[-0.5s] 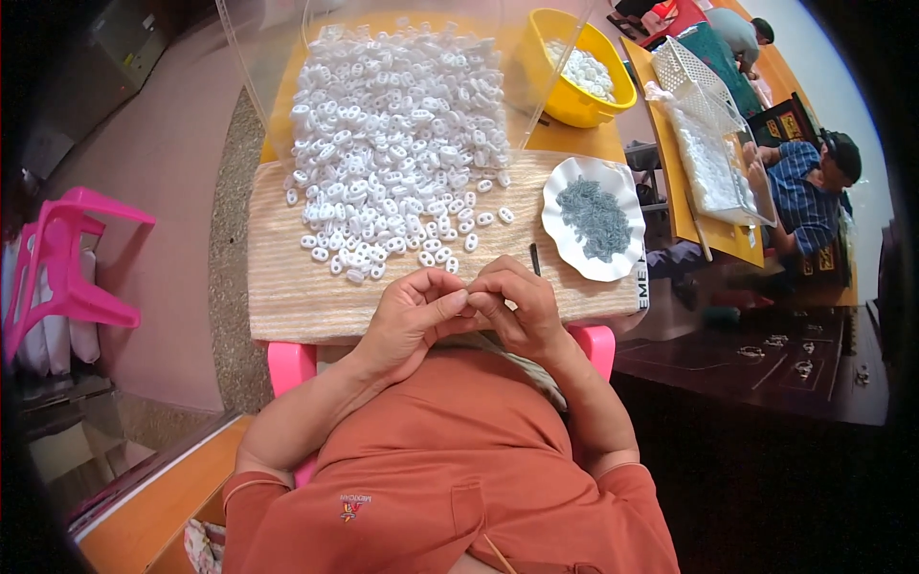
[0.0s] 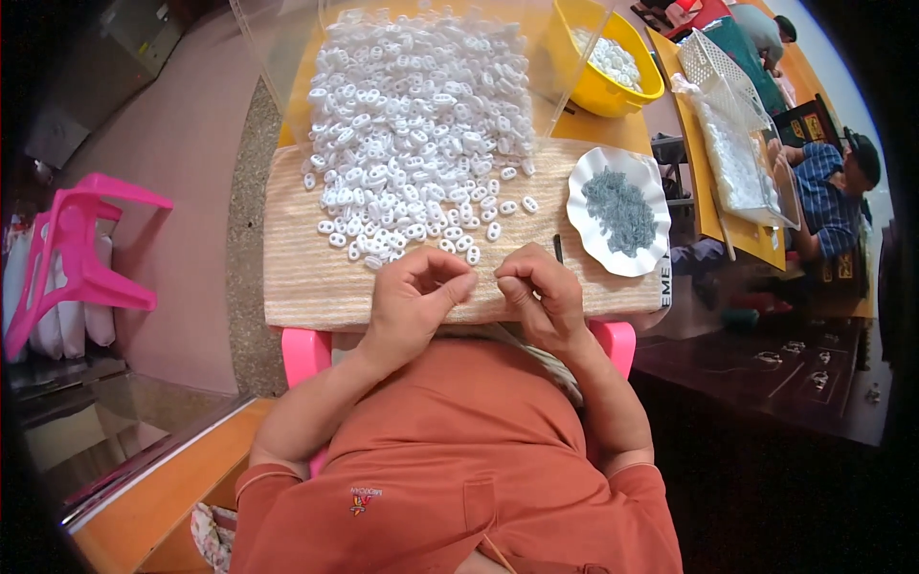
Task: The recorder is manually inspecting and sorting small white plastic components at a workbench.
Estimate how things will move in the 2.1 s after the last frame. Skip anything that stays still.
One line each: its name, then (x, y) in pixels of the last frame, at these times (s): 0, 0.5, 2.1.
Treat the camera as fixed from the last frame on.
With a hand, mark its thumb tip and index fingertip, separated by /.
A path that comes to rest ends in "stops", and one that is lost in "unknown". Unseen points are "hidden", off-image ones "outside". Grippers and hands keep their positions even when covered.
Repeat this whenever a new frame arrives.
small white oval plastic component: hidden (459, 232) (495, 214)
left hand: (471, 279)/(469, 274) (452, 231)/(458, 222) (484, 221)/(484, 211)

